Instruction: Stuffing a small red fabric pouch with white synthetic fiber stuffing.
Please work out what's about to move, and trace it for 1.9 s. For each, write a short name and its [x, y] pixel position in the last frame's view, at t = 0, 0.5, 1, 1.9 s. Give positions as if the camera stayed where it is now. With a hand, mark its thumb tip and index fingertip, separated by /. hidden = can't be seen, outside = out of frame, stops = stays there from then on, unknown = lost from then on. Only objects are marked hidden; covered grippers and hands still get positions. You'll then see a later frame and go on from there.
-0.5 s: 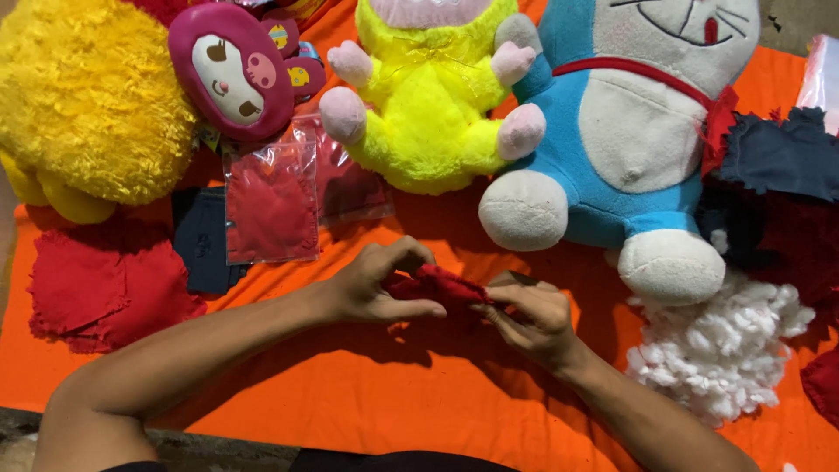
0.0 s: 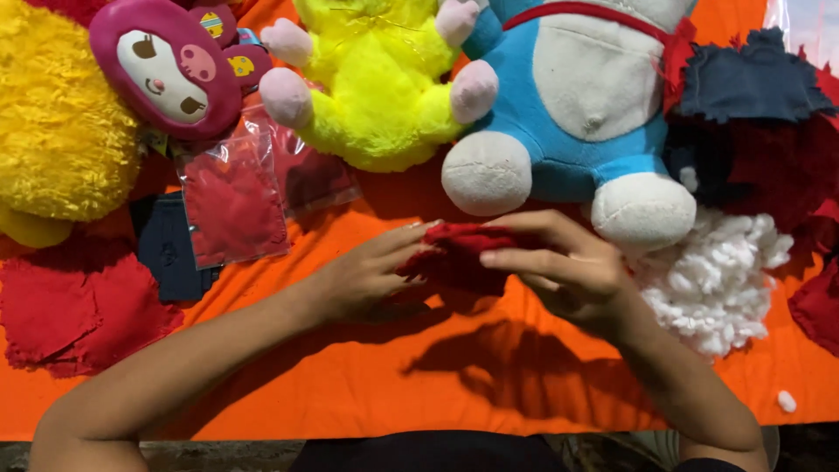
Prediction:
small red fringed fabric pouch: [461, 258] [698, 151] hidden hidden
left hand: [433, 301]/[442, 269] [440, 308]/[451, 282] [674, 231]/[723, 208] [610, 321]/[609, 314]
right hand: [500, 262]/[486, 252] [768, 168]/[749, 144] outside outside

